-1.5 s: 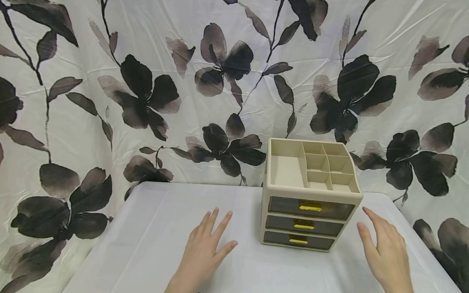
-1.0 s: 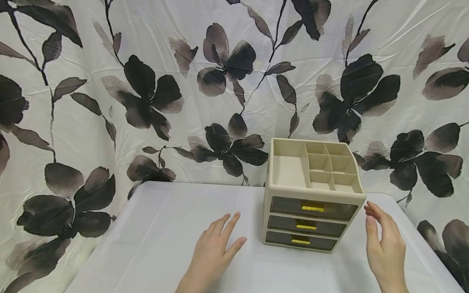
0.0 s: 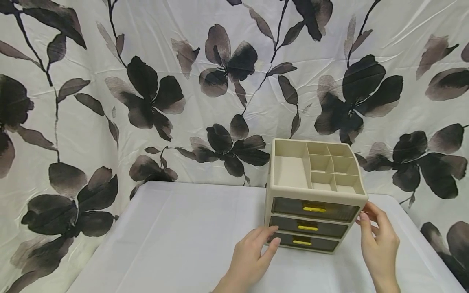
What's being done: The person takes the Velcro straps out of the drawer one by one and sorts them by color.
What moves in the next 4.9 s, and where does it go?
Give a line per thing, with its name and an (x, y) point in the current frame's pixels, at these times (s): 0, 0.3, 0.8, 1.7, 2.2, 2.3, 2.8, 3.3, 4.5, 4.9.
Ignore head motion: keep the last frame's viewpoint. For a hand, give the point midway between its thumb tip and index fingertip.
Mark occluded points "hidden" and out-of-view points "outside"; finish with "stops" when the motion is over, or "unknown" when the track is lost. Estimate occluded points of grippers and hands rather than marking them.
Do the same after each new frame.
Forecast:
translucent drawer with yellow handle: (315, 210) (315, 210) (315, 210) (315, 210) (315, 210) (315, 210) (316, 211) (316, 212) (319, 223) (319, 225)
left hand: (271, 231) (282, 229) (293, 222) (304, 210) (305, 208) (305, 208) (305, 208) (305, 211) (309, 228) (309, 234)

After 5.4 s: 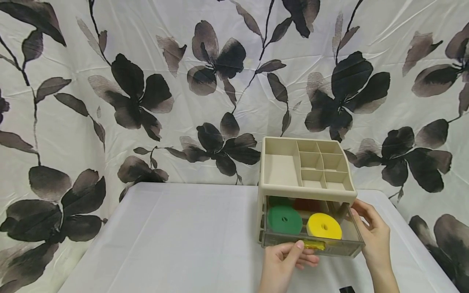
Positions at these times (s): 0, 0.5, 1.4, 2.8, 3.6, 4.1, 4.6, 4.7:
left hand: (300, 242) (303, 254) (306, 262) (304, 271) (303, 237) (298, 228) stops

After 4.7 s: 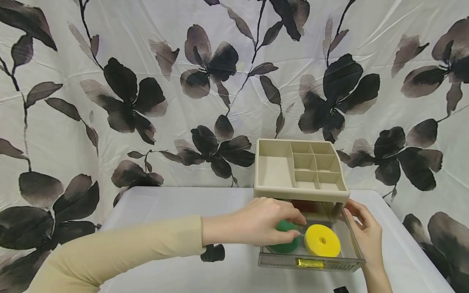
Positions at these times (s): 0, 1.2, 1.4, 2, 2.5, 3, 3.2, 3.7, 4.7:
green Velcro roll: (283, 235) (284, 237) (284, 237) (284, 237) (285, 236) (287, 232) (288, 231) (286, 227) (271, 220)
left hand: (293, 229) (283, 240) (283, 241) (283, 241) (285, 238) (287, 234) (289, 233) (287, 230) (273, 221)

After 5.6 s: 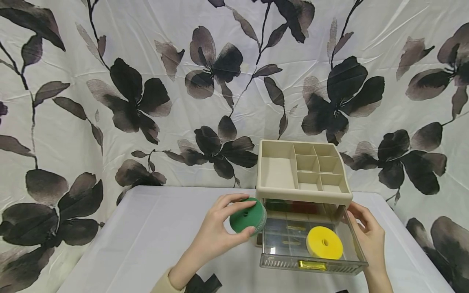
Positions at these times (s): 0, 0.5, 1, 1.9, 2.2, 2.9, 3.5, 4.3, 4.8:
green Velcro roll: (248, 216) (239, 213) (235, 211) (235, 209) (235, 209) (236, 210) stops
left hand: (248, 215) (241, 211) (236, 208) (234, 206) (234, 206) (235, 209) (235, 209) (235, 209) (229, 209)

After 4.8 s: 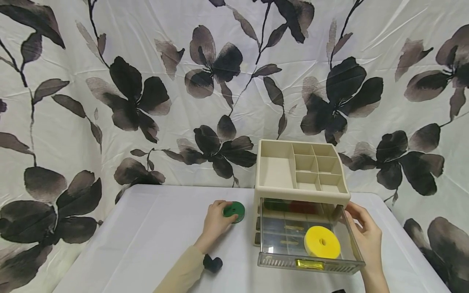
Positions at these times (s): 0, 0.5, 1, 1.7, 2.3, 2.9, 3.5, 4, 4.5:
left hand: (228, 208) (229, 209) (232, 209) (238, 204) (257, 203) (289, 213) (318, 230) (320, 240) (319, 245)

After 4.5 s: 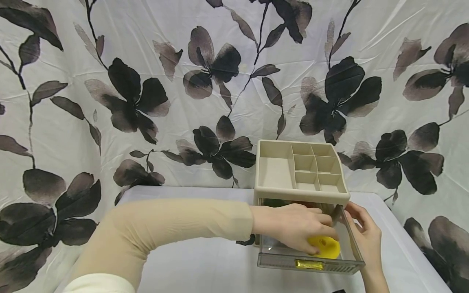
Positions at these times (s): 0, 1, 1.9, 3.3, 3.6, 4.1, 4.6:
yellow Velcro roll: (322, 244) (324, 244) (310, 240) (296, 220) (284, 215) (270, 215) (251, 218)
left hand: (319, 245) (318, 249) (305, 244) (290, 226) (280, 220) (266, 219) (247, 220)

